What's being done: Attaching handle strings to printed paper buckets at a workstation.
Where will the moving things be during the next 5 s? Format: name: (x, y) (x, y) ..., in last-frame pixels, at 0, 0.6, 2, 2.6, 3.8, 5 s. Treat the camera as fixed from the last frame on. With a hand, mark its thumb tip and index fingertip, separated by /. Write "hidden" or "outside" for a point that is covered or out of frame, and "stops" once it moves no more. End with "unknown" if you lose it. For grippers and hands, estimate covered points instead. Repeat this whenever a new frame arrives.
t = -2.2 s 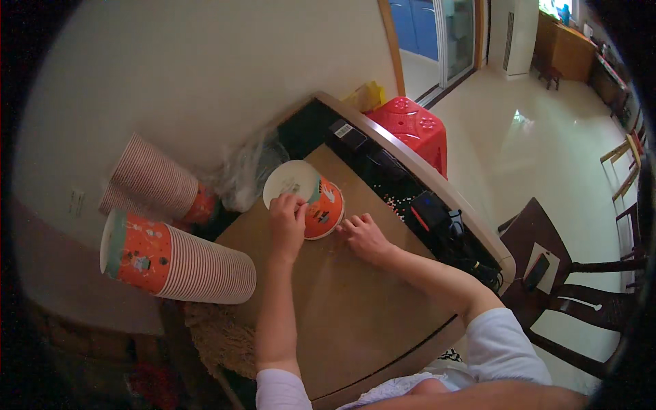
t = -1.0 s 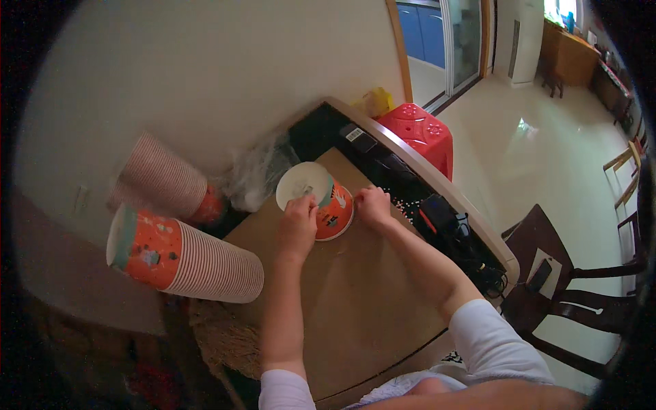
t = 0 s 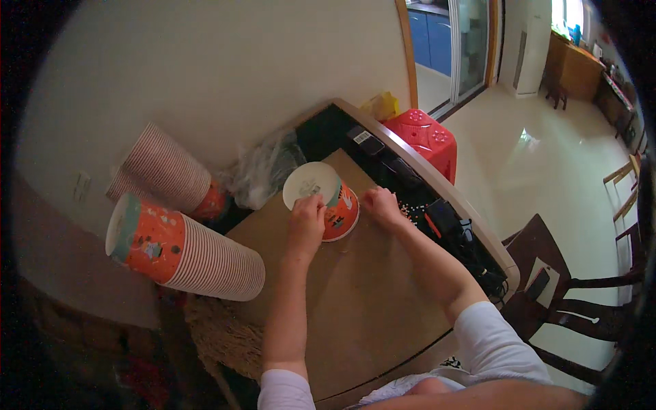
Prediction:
left hand: (322, 208)/(321, 201) (322, 209)/(321, 205) (359, 318)/(348, 305) (361, 319)/(352, 307) (318, 318)/(304, 306) (194, 276)/(181, 262)
right hand: (365, 202)/(365, 201) (368, 198)/(370, 195) (393, 256)/(392, 255) outside (121, 280)/(102, 270) (122, 207)/(117, 205)

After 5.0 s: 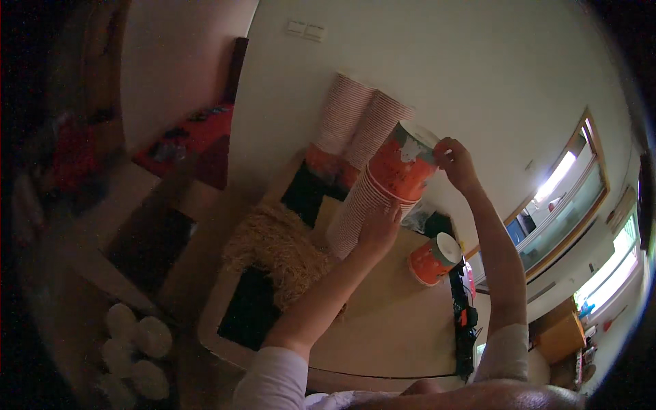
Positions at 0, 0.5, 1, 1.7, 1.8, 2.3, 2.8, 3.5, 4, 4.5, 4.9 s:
orange printed paper bucket: (404, 162) (503, 118) (419, 323) (405, 336) (402, 336) (404, 334) (410, 321) (430, 309) (423, 314) (420, 297) (418, 303)
left hand: (393, 223)/(394, 207) (391, 234)/(397, 212) (386, 324)/(387, 311) (384, 321)/(385, 311) (381, 318)/(381, 309) (388, 313)/(387, 305) (372, 320)/(373, 313) (401, 314)/(386, 303) (391, 313)/(390, 304) (403, 325)/(430, 310) (411, 328)/(428, 318)
right hand: (437, 155)/(436, 150) (537, 150)/(533, 147) (442, 339)/(430, 331) (432, 324)/(430, 313) (430, 323)/(428, 311) (427, 318)/(422, 307) (433, 299)/(425, 290) (463, 308)/(465, 296) (462, 315)/(477, 298) (435, 322)/(454, 296) (425, 328)/(442, 307)

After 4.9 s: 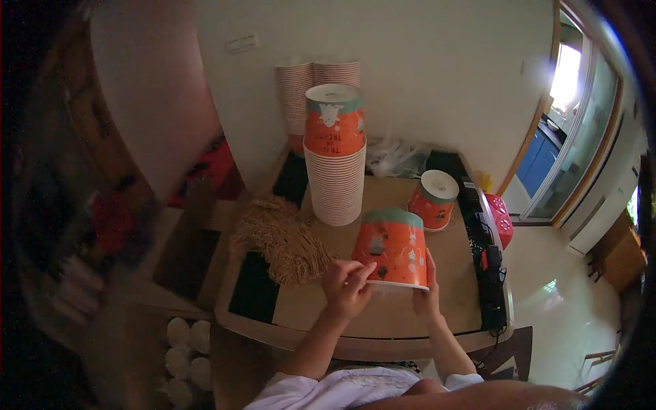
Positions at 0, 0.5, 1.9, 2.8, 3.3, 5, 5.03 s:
orange printed paper bucket: (392, 250) (401, 252) (421, 290) (386, 292) (397, 280) stops
left hand: (371, 278)/(374, 264) (394, 281)/(395, 270) (423, 290)/(426, 284) (381, 257)/(377, 253) (319, 287)/(318, 285) (396, 350)/(395, 347) (396, 349)/(396, 346)
right hand: (412, 277)/(427, 250) (417, 281)/(430, 259) (443, 291)/(440, 286) (486, 227)/(488, 227) (421, 280)/(418, 267) (442, 307)/(442, 308) (444, 305)/(444, 305)

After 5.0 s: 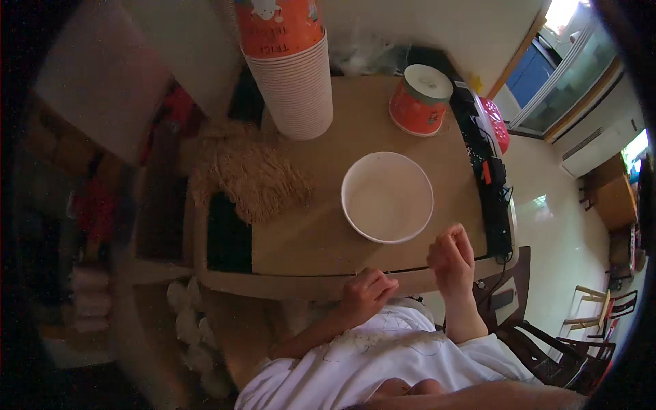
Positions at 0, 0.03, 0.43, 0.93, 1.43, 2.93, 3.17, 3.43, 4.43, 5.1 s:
orange printed paper bucket: (386, 198) (386, 198) (386, 198) (402, 208) (397, 211) (400, 218) (402, 217) (400, 216) (403, 209) (411, 208)
left hand: (393, 289)/(392, 286) (393, 288)/(392, 285) (362, 195)/(361, 187) (374, 181)/(376, 166) (366, 187)/(369, 173) (371, 191)/(377, 175) (375, 190)/(380, 175) (373, 187)/(377, 175) (374, 173)/(376, 170) (362, 175)/(369, 176)
right hand: (445, 241)/(445, 241) (447, 238)/(447, 237) (493, 216)/(494, 217) (430, 214)/(428, 213) (380, 188)/(375, 188) (382, 189)/(378, 192) (382, 187)/(378, 191) (381, 184)/(378, 190) (383, 182)/(381, 185) (315, 255)/(280, 242)

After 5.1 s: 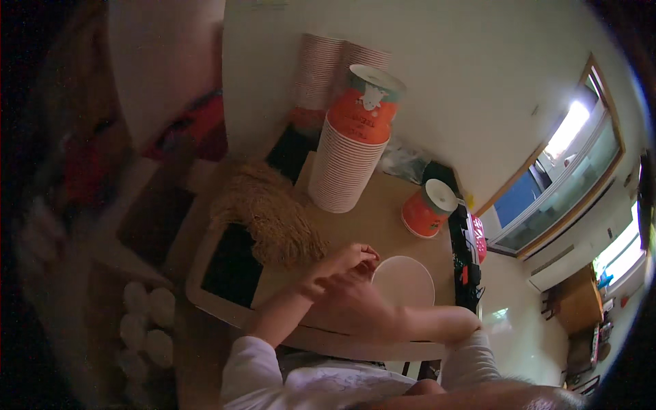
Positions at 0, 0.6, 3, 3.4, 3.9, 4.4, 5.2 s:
left hand: (371, 255)/(376, 256) (384, 252)/(386, 256) (391, 258)/(388, 260) (388, 257)/(385, 260) (385, 257)/(382, 261) (378, 275)/(375, 270) (377, 274)/(378, 269)
right hand: (335, 304)/(311, 286) (388, 262)/(391, 261) (401, 255)/(399, 255) (400, 253)/(398, 247) (396, 252)/(395, 248) (389, 254)/(390, 253) (388, 255)/(387, 253)

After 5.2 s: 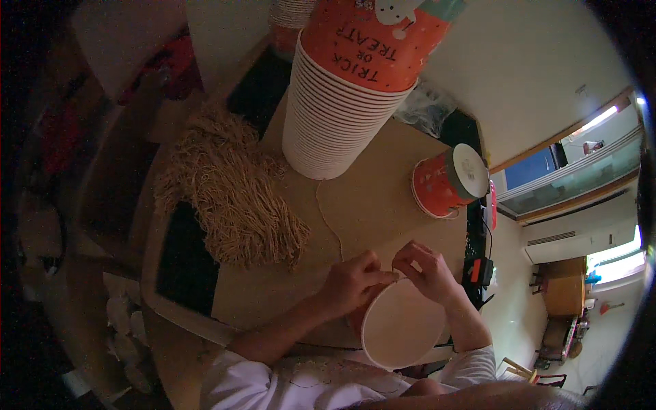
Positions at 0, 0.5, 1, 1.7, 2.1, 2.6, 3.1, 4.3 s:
piece of tan twine: (341, 251) (333, 255) (335, 257) (331, 261) (331, 258) (332, 258) (331, 259) (328, 253)
left hand: (384, 287)/(386, 281) (386, 273)/(385, 271) (384, 267)/(387, 270) (381, 272)/(387, 274) (383, 273)/(383, 271) (382, 275)/(382, 268) (381, 276)/(381, 268) (374, 269)/(374, 266)
right hand: (400, 264)/(400, 262) (398, 274)/(399, 269) (399, 280)/(401, 274) (397, 288)/(394, 276) (407, 278)/(402, 264) (394, 277)/(391, 273) (394, 274)/(392, 272) (389, 277)/(386, 274)

